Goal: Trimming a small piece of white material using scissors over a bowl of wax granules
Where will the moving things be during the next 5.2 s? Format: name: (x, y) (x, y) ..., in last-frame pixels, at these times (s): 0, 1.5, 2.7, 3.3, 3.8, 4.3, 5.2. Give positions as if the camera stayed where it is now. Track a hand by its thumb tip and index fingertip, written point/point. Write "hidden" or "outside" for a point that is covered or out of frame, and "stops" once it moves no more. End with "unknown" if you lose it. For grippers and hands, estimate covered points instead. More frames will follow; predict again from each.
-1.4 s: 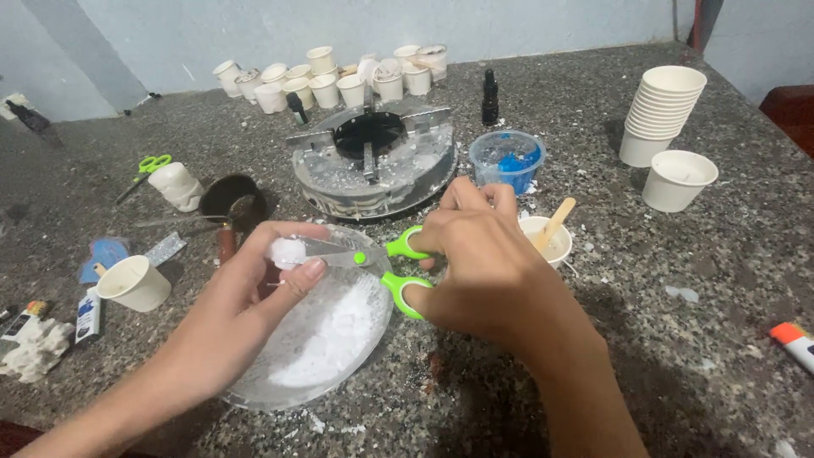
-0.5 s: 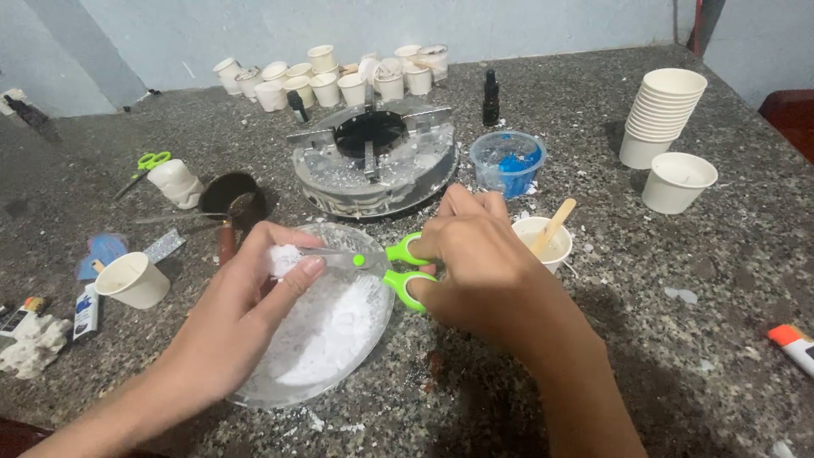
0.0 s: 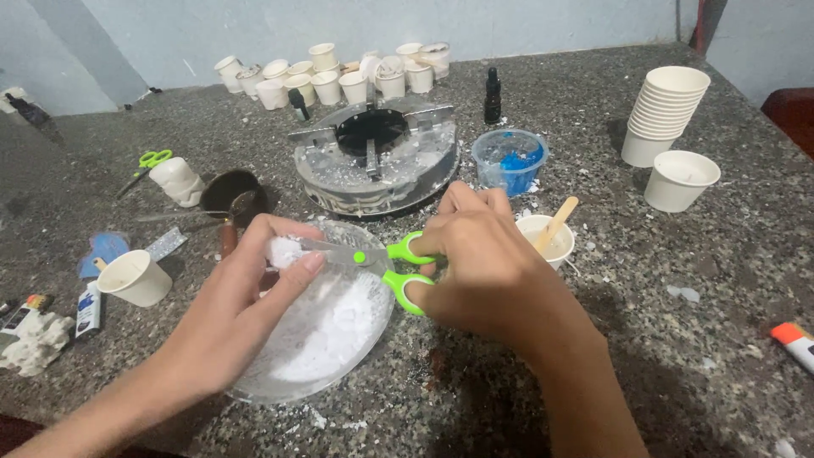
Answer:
green-handled scissors: (371, 260) (366, 257) (370, 263) (370, 264) (371, 265) (366, 264) (380, 246)
white wax chunk: (285, 252) (281, 249) (282, 246) (280, 249) (276, 255) (272, 257) (275, 234)
left hand: (315, 258)/(321, 245) (311, 253)/(308, 247) (309, 252)/(309, 253) (309, 254)/(308, 251) (309, 256)/(303, 257) (301, 262)/(301, 257) (273, 249)/(294, 190)
right hand: (415, 296)/(455, 297) (410, 292)/(433, 304) (412, 303)/(435, 303) (418, 301)/(441, 312) (420, 296)/(431, 302) (416, 294)/(442, 306) (426, 283)/(458, 288)

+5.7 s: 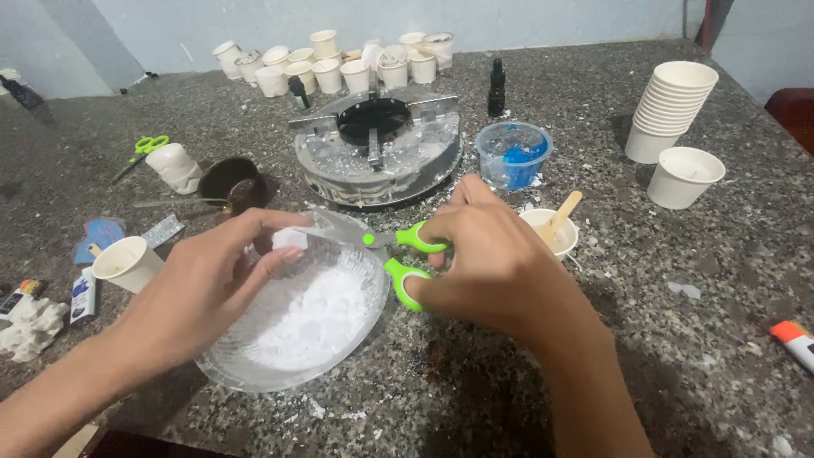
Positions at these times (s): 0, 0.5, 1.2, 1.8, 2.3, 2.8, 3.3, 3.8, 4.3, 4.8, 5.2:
left hand: (292, 258)/(308, 225) (288, 246)/(311, 225) (299, 249)/(317, 217) (304, 266)/(319, 218) (298, 261)/(313, 215) (299, 262)/(313, 212) (300, 266)/(315, 219) (299, 265)/(312, 217) (294, 264)/(321, 215) (291, 270)/(319, 220) (293, 267)/(320, 225)
right hand: (416, 285)/(457, 287) (413, 291)/(453, 288) (426, 283)/(464, 289) (429, 274)/(454, 290) (425, 283)/(465, 285) (425, 288)/(473, 284) (434, 282)/(463, 282) (426, 287)/(460, 289) (430, 289)/(467, 284) (433, 282)/(467, 285) (434, 276)/(456, 277)

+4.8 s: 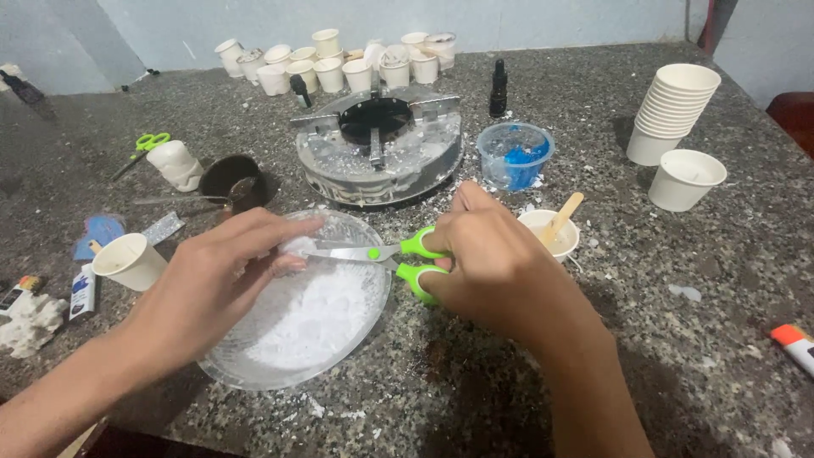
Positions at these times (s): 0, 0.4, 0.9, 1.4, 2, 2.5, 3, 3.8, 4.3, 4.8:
white wax chunk: (298, 247) (295, 243) (286, 227) (295, 227) (291, 231) (291, 239) (285, 228) (293, 232) (284, 225) (294, 232)
left hand: (294, 270)/(323, 219) (297, 266)/(323, 224) (294, 246)/(301, 215) (288, 246)/(309, 205) (295, 239)/(309, 223) (294, 245)/(308, 229) (285, 235)/(306, 220) (290, 238)/(307, 222) (279, 232)/(298, 213) (295, 236)/(302, 229)
right hand: (436, 282)/(470, 286) (437, 277)/(459, 277) (425, 280)/(465, 284) (433, 277)/(466, 276) (423, 283)/(466, 284) (422, 292)/(464, 287) (420, 289)/(470, 285) (427, 282)/(459, 289) (414, 285)/(451, 302) (415, 300)/(455, 297)

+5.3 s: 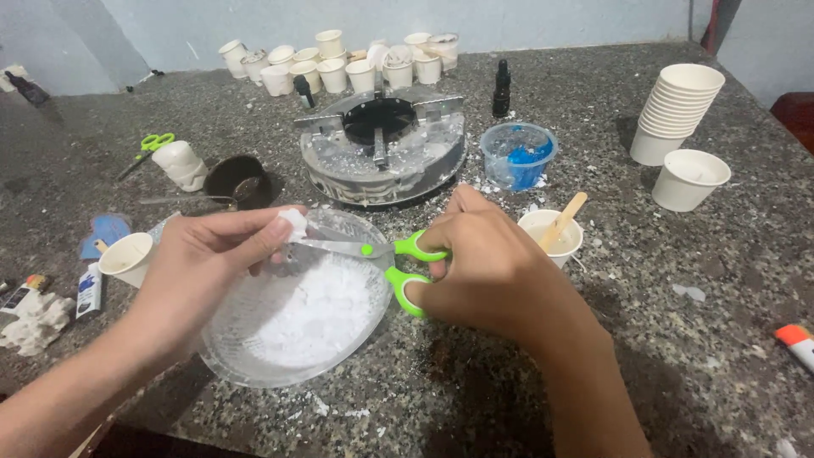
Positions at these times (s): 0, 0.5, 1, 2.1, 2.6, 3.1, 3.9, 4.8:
green-handled scissors: (378, 252) (378, 250) (374, 254) (373, 240) (367, 246) (377, 274) (374, 263) (385, 248)
white wax chunk: (293, 225) (296, 226) (288, 222) (288, 206) (274, 204) (300, 254) (292, 233) (304, 238)
left hand: (289, 230)/(301, 211) (291, 229)/(300, 216) (281, 227)/(297, 211) (282, 210)/(289, 194) (268, 215)/(287, 195) (294, 254)/(312, 240) (282, 235)/(302, 218) (291, 245)/(307, 247)
right hand: (420, 293)/(465, 286) (429, 288)/(468, 285) (416, 289)/(457, 298) (420, 279)/(458, 291) (402, 284)/(409, 292) (409, 313)/(472, 302) (416, 299)/(468, 304) (433, 286)/(477, 289)

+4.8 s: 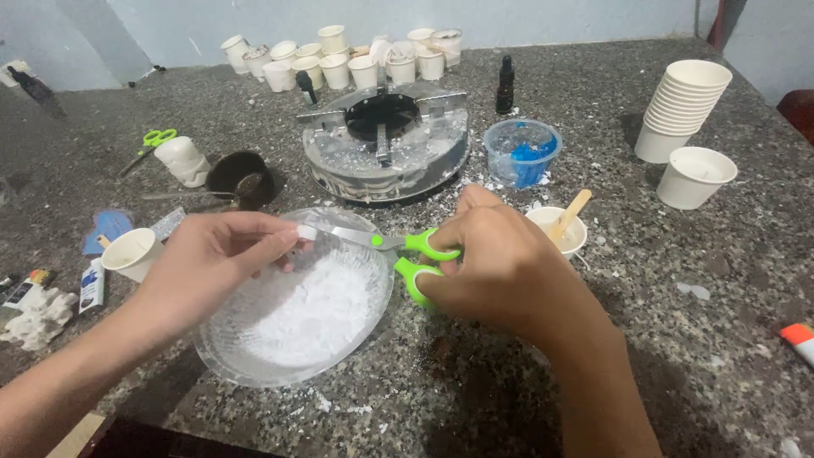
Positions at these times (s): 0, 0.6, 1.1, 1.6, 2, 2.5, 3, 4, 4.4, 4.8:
green-handled scissors: (388, 243) (393, 236) (392, 238) (392, 242) (387, 251) (393, 238) (395, 236) (388, 255) (385, 258) (388, 262)
small white wax piece: hidden hidden (307, 301) (316, 267) (307, 244) hidden hidden hidden hidden hidden
small white wax piece: hidden hidden hidden hidden hidden hidden (359, 284) (310, 251) (307, 238) (310, 241)
left hand: (294, 240)/(310, 242) (319, 316)/(324, 297) (317, 317)/(315, 299) (311, 271)/(332, 265) (291, 247)/(307, 232) (303, 255)/(321, 244) (363, 296)/(367, 285) (306, 271)/(315, 248) (301, 255)/(309, 230) (304, 258)/(308, 237)
right hand: (436, 282)/(481, 285) (443, 269)/(484, 270) (443, 272)/(485, 275) (440, 279)/(480, 280) (431, 290)/(482, 285) (443, 274)/(480, 277) (438, 268)/(480, 276) (430, 293)/(486, 286) stops

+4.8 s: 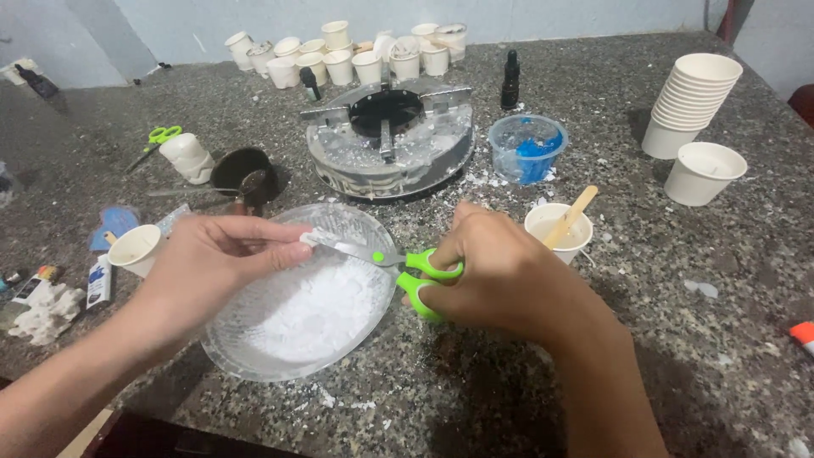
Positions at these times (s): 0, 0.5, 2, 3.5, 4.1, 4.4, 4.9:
green-handled scissors: (389, 260) (389, 262) (391, 254) (406, 232) (414, 229) (439, 174) (415, 240)
clear bowl of wax granules: (299, 293) (299, 293) (299, 293) (387, 280) (387, 279) (399, 275) (399, 275)
left hand: (305, 255)/(309, 234) (302, 257)/(309, 237) (295, 253)/(305, 234) (394, 242)/(407, 225) (377, 227)/(399, 210) (374, 207)/(394, 184) (326, 158)/(355, 156)
right hand: (430, 295)/(483, 291) (422, 298)/(475, 304) (427, 292)/(482, 292) (439, 274)/(445, 276) (429, 267)/(434, 248) (431, 255)/(456, 200) (441, 233)/(448, 262)

